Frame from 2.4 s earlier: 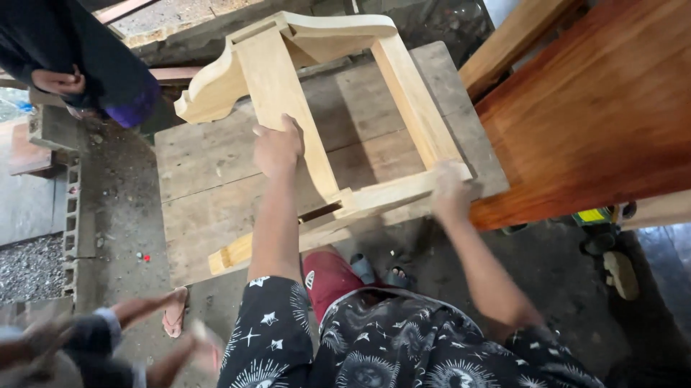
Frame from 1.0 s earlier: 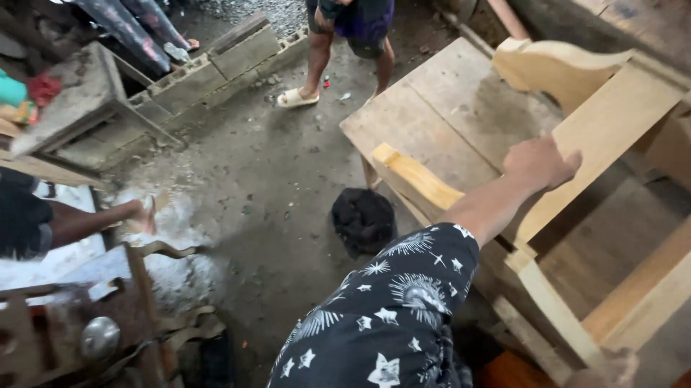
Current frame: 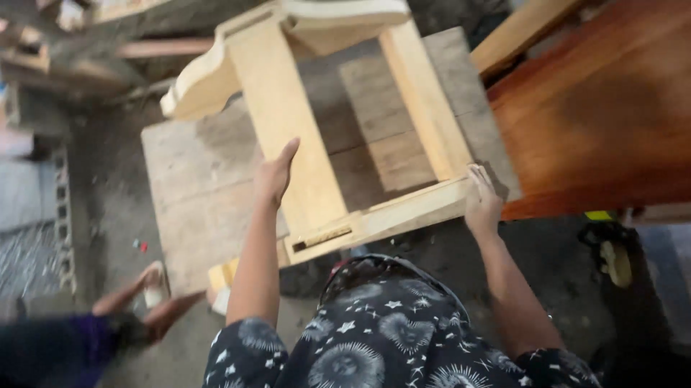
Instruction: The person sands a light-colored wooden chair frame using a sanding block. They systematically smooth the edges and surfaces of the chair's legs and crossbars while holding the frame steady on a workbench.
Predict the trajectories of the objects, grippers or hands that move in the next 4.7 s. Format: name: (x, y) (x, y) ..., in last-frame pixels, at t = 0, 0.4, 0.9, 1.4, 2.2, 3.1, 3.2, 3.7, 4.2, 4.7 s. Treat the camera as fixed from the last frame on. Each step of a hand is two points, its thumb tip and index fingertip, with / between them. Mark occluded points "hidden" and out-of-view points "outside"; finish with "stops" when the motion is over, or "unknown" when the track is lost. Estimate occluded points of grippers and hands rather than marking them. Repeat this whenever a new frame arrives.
light wooden chair frame: (297, 124) (298, 128) (297, 126) (300, 123) (296, 125) (307, 146) (307, 146) (307, 146) (307, 146) (314, 145)
small pinkish sanding block: (475, 172) (476, 181) (478, 180) (460, 178) (437, 189) (399, 193) (373, 203) (386, 196) (271, 253) (265, 263)
left hand: (300, 131)/(281, 144) (301, 134)/(260, 120) (309, 142)/(259, 122) (310, 146)/(264, 121) (309, 141)/(274, 122) (345, 211)/(302, 174) (388, 257)/(364, 199) (387, 226)/(390, 225) (273, 271)/(266, 250) (273, 275)/(271, 254)
right hand: (460, 185)/(457, 171) (458, 194)/(458, 178) (467, 189)/(469, 174) (444, 195)/(439, 179) (432, 214)/(424, 199) (405, 219)/(396, 210) (376, 232)/(370, 222) (420, 175)/(388, 182) (380, 196)/(372, 199) (336, 223)/(327, 195)

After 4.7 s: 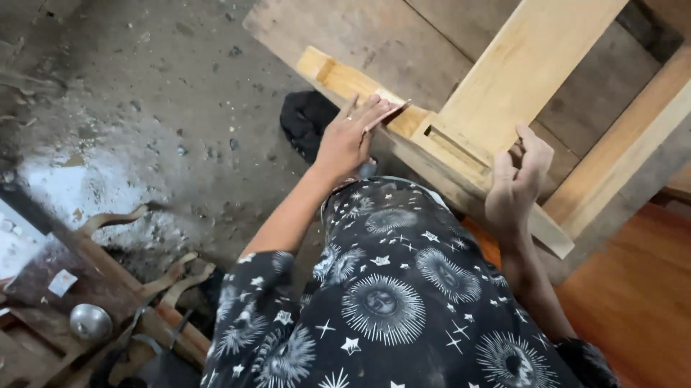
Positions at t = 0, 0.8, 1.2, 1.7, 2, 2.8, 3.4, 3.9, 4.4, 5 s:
light wooden chair frame: (540, 65) (584, 97) (576, 114) (566, 114) (578, 111) (585, 112) (591, 106) (591, 100) stops
small pinkish sanding block: (389, 107) (483, 186) (451, 141) (456, 161) (441, 150) (438, 145) (402, 136) (416, 139) (444, 153) (445, 142)
left hand: (382, 124)/(403, 107) (460, 201)/(484, 186) (443, 178)/(462, 159) (454, 190)/(470, 166) (432, 176)/(452, 156) (443, 172)/(451, 149) (408, 155)/(423, 136) (420, 148)/(424, 128) (418, 160)/(433, 139) (422, 156)/(433, 143)
right hand: (497, 156)/(524, 127) (522, 225)/(546, 195) (523, 222)/(568, 191) (519, 220)/(566, 193) (529, 223)/(571, 190) (520, 219)/(569, 193) (523, 220)/(571, 193) (522, 219)/(569, 191) (523, 218)/(571, 191) (525, 221)/(575, 193)

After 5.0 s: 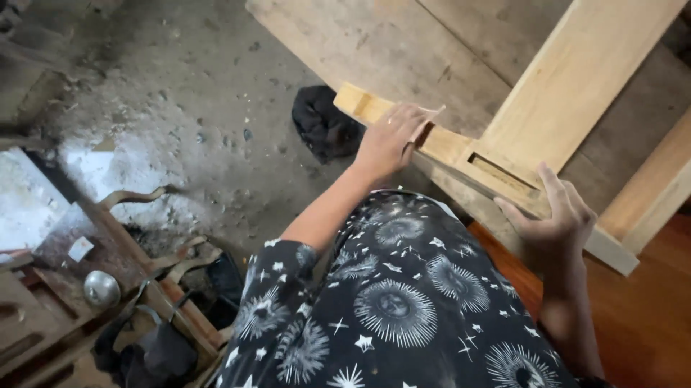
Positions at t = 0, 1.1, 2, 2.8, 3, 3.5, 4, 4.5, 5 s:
light wooden chair frame: (583, 75) (626, 34) (633, 36) (636, 33) (635, 33) (632, 29) (635, 36) (638, 37) (631, 38)
small pinkish sanding block: (425, 116) (435, 137) (389, 107) (400, 119) (382, 107) (445, 141) (424, 130) (380, 98) (401, 113)
left hand: (402, 130)/(414, 117) (409, 153)/(439, 131) (395, 132)/(408, 105) (394, 140)/(411, 118) (387, 132)/(396, 110) (421, 153)/(441, 141) (410, 147)/(433, 125) (380, 121)/(396, 96) (401, 135)/(417, 109)

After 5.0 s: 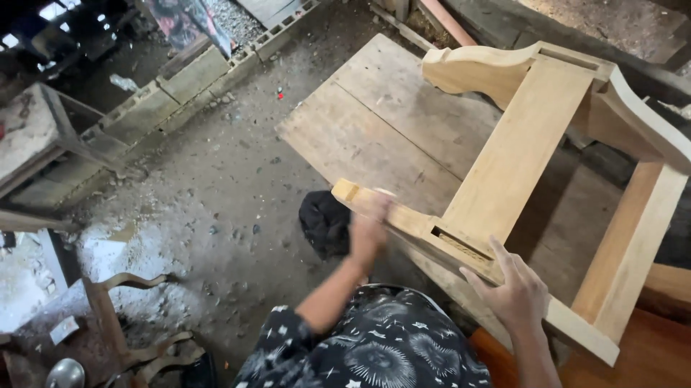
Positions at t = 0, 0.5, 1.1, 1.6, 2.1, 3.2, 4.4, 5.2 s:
light wooden chair frame: (527, 151) (527, 147) (533, 148) (530, 148) (525, 150) (524, 150) (527, 152) (515, 169)
small pinkish sanding block: (381, 199) (424, 218) (381, 196) (367, 197) (378, 200) (391, 200) (358, 198) (394, 214)
left hand: (382, 217)/(393, 196) (416, 235)/(424, 215) (386, 224)/(398, 205) (359, 213)/(373, 189) (368, 219)/(392, 200) (383, 218)/(393, 201) (361, 213)/(369, 190) (375, 224)/(391, 207)

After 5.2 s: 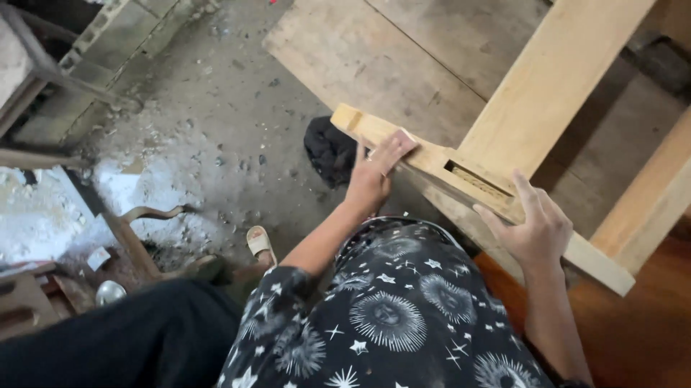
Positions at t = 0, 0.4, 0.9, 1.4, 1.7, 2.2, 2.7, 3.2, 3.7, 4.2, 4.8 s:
light wooden chair frame: (559, 81) (556, 85) (545, 99) (543, 103) (546, 96) (545, 102) (545, 98) (547, 94) (555, 85) (549, 92) (550, 85)
small pinkish sanding block: (403, 142) (404, 134) (385, 123) (358, 123) (416, 146) (377, 117) (425, 152) (371, 112) (393, 128) (391, 120) (430, 152)
left hand: (380, 154)/(399, 135) (389, 157)/(411, 135) (388, 160)/(398, 141) (361, 148)/(366, 128) (402, 164)/(414, 142) (377, 140)/(387, 119) (396, 168)/(415, 145) (365, 147)/(387, 116) (379, 149)/(389, 127) (379, 146)/(398, 124) (427, 172)/(425, 156)

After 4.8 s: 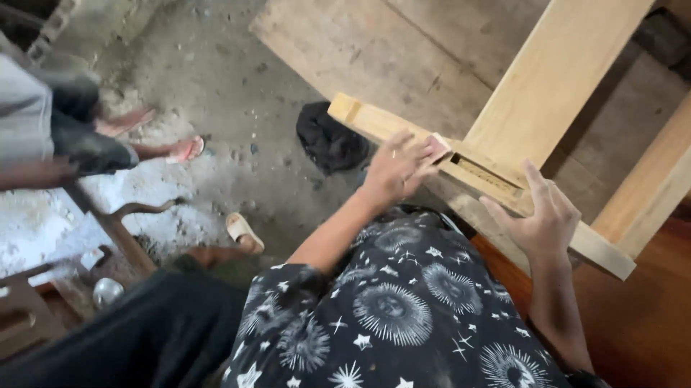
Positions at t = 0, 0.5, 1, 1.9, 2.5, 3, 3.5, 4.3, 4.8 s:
light wooden chair frame: (561, 75) (562, 81) (566, 64) (575, 60) (572, 67) (570, 72) (563, 83) (578, 70) (593, 49)
small pinkish sanding block: (435, 148) (389, 115) (425, 146) (411, 139) (399, 119) (428, 147) (433, 139) (388, 111) (370, 114)
left hand: (433, 169)/(429, 152) (380, 141)/(406, 130) (404, 157)/(430, 153) (399, 153)/(416, 139) (396, 142)/(410, 125) (407, 156)/(425, 139) (418, 158)/(432, 139) (388, 130)/(402, 111) (365, 128)/(370, 107)
right hand: (481, 198)/(526, 166) (480, 198)/(528, 165) (482, 198)/(527, 166) (486, 200)/(525, 164) (487, 200)/(525, 164) (488, 200)/(527, 162) (488, 199)/(527, 162) (492, 200)/(528, 164) (501, 202)/(530, 164)

